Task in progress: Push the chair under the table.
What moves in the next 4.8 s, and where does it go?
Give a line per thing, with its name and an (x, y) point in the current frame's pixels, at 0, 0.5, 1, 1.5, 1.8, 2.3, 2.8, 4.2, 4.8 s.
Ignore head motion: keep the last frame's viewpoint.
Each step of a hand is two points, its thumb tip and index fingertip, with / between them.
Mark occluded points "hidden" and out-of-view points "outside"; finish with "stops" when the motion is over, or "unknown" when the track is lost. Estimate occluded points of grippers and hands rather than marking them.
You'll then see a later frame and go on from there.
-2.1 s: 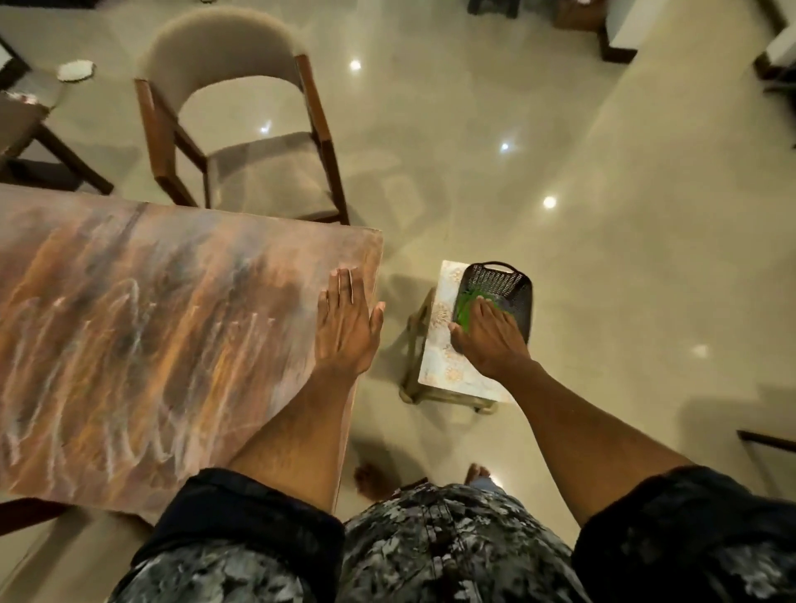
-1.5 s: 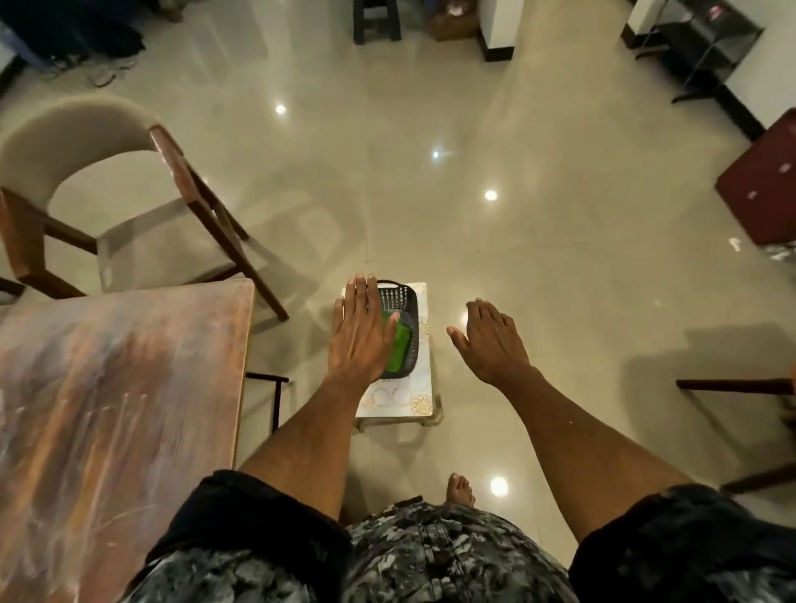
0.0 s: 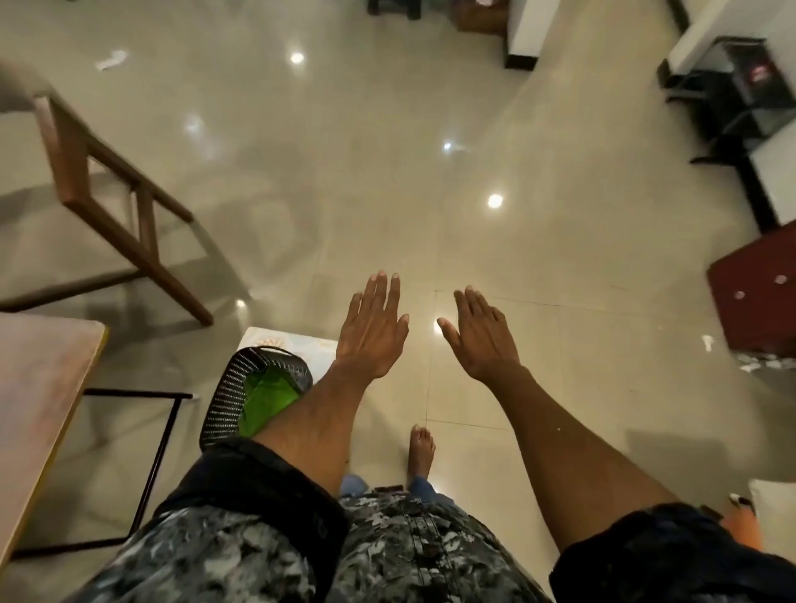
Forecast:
wooden armchair with beige upholstery: (56, 211) (56, 211) (56, 211) (56, 211) (56, 211) (56, 211) (56, 211) (56, 211) (33, 210)
left hand: (402, 313)/(389, 273) (354, 253)/(335, 224) (315, 186)/(291, 165) (250, 137)/(219, 125) (215, 141)/(183, 136) (138, 93)/(104, 88) (57, 70)/(19, 69) (1, 126)/outside (44, 85)/(26, 116)
right hand: (444, 318)/(462, 292) (399, 245)/(410, 225) (358, 167)/(365, 154) (288, 103)/(290, 96) (245, 104)/(241, 95) (172, 59)/(171, 54) (81, 28)/(85, 37) outside outside

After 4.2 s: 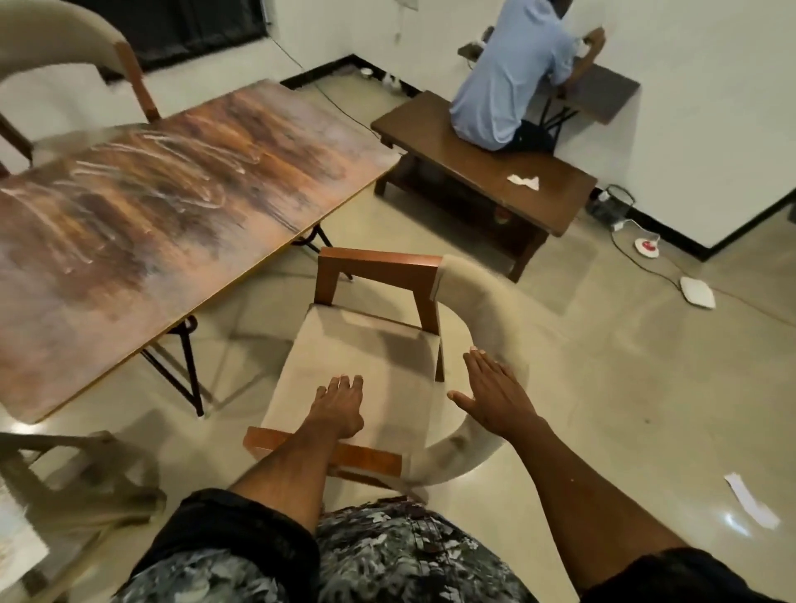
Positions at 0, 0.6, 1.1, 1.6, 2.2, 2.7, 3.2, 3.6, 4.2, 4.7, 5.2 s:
wooden armchair with beige upholstery: (386, 367) (379, 379) (375, 373) (369, 385) (368, 380) (377, 377) (370, 368) (369, 369) (345, 361) (336, 351) (331, 349)
left hand: (352, 418)/(354, 375) (423, 489)/(390, 443) (433, 478)/(414, 443) (446, 452)/(411, 433) (507, 426)/(457, 422) (488, 431)/(457, 421) (448, 431)/(392, 417) (464, 426)/(395, 408) (429, 411)/(366, 385) (406, 397)/(345, 374) (376, 399)/(328, 375)
right hand: (451, 387)/(470, 350) (497, 434)/(484, 379) (520, 404)/(487, 359) (532, 385)/(485, 356) (531, 353)/(497, 332) (529, 363)/(505, 342) (513, 365)/(484, 330) (504, 358)/(482, 338) (476, 335)/(450, 323) (461, 329)/(436, 315) (450, 330)/(425, 317)

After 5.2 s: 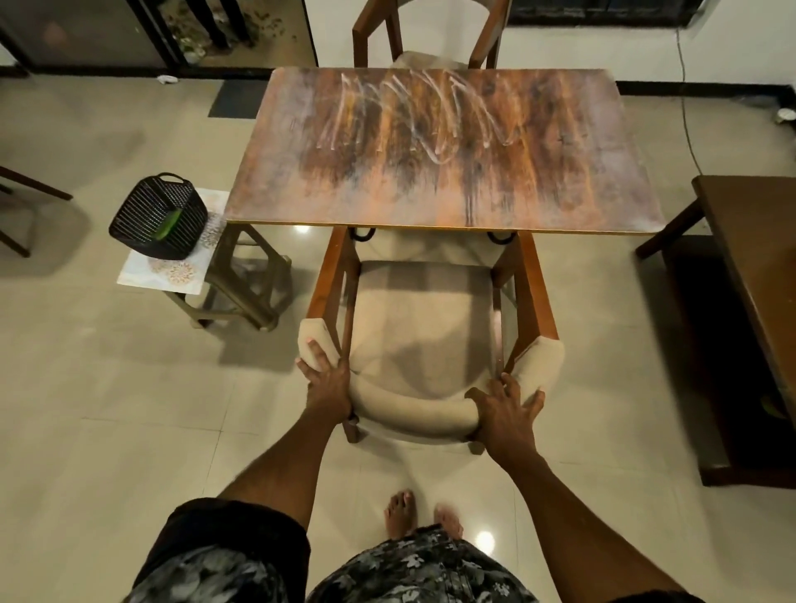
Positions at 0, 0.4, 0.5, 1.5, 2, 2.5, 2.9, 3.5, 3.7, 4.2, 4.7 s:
wooden armchair with beige upholstery: (425, 342) (421, 342) (418, 343) (414, 332) (391, 315) stops
left hand: (351, 409)/(344, 355) (355, 415)/(345, 355) (356, 413)/(345, 356) (449, 393)/(432, 328) (609, 355)/(615, 287) (703, 321)/(698, 259) (669, 284)/(654, 239) (686, 205)/(664, 171) (689, 185)/(667, 154) (689, 146)/(667, 116) (695, 106)/(669, 86)
right hand: (474, 435)/(468, 399) (471, 433)/(468, 394) (468, 432)/(468, 396) (528, 400)/(547, 373) (672, 357)/(690, 336) (765, 324)/(774, 304) (744, 284)/(750, 269) (738, 205)/(741, 193) (741, 186)/(742, 175) (732, 152)/(726, 141) (742, 106)/(738, 99)

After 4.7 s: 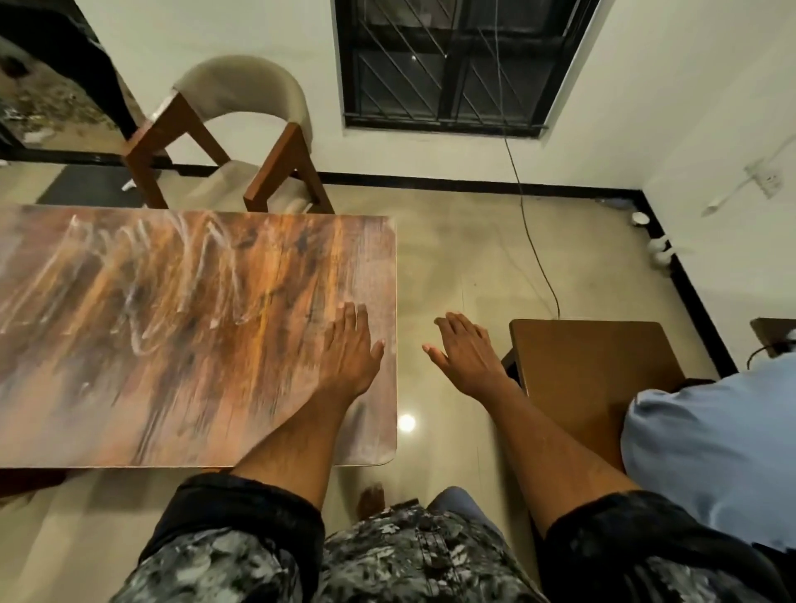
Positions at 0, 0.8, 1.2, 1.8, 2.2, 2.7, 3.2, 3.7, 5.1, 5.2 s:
left hand: (379, 336)/(356, 305) (415, 275)/(385, 257) (419, 241)/(391, 224) (421, 167)/(398, 153) (404, 136)/(379, 124) (401, 114)/(378, 105) (375, 81)/(352, 76) (344, 69)/(321, 70) (276, 66)/(260, 80) (282, 64)/(265, 81)
right hand: (429, 342)/(439, 321) (458, 273)/(458, 260) (452, 236)/(450, 226) (454, 167)/(454, 160) (435, 126)/(433, 121) (427, 108)/(424, 109) (399, 66)/(395, 66) (364, 54)/(355, 53) (268, 59)/(240, 60) (273, 61)/(245, 67)

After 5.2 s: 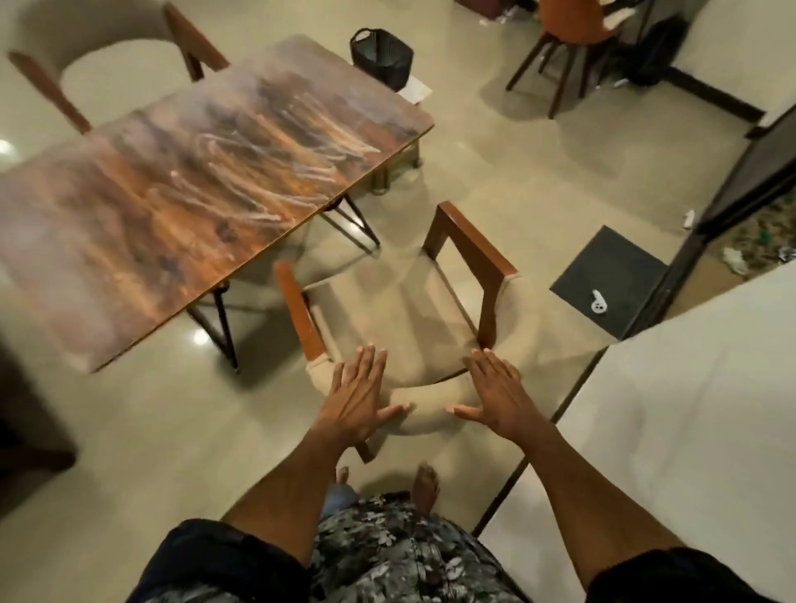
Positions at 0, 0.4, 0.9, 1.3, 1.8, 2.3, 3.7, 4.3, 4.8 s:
wooden armchair with beige upholstery: (404, 329) (405, 330) (404, 331) (405, 332) (414, 334) (394, 332) (377, 321) (367, 316) (367, 314)
left hand: (407, 402)/(380, 348) (412, 431)/(388, 366) (424, 432)/(405, 393) (424, 428)/(404, 391) (444, 422)/(414, 395) (467, 404)/(426, 403) (466, 364)/(373, 365) (447, 349)/(360, 354) (446, 352)/(359, 351)
right hand: (448, 406)/(464, 356) (461, 416)/(462, 360) (490, 404)/(490, 352) (502, 403)/(492, 348) (518, 383)/(494, 340) (507, 348)/(481, 317) (499, 342)/(470, 302) (488, 322)/(457, 293) (479, 315)/(452, 285)

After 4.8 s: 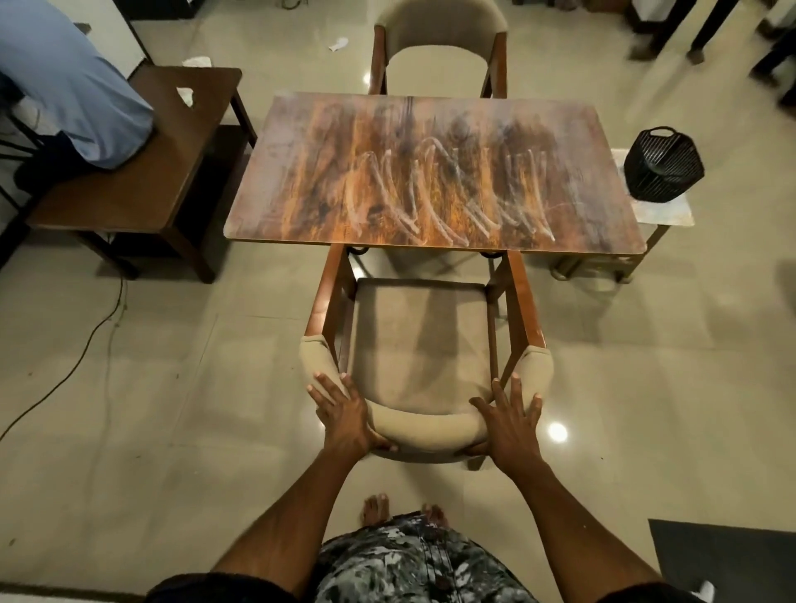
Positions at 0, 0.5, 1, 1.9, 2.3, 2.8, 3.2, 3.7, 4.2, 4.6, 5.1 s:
wooden armchair with beige upholstery: (423, 358) (417, 355) (383, 337) stops
left hand: (399, 447)/(340, 374) (398, 450)/(399, 370) (467, 389)/(440, 324) (622, 384)/(604, 331) (638, 361)/(618, 313) (673, 321)/(658, 278) (723, 285)/(708, 245) (698, 251)/(682, 221) (726, 202)/(716, 172) (739, 174)/(728, 146) (716, 161)/(698, 138)
right hand: (467, 452)/(474, 402) (471, 448)/(485, 394) (513, 370)/(546, 349) (683, 392)/(696, 381) (730, 376)/(727, 375) (757, 337)/(764, 340) (782, 303)/(791, 298) (766, 265)/(771, 263) (776, 214)/(783, 213) (790, 184)/(794, 182) (763, 163)/(762, 164)

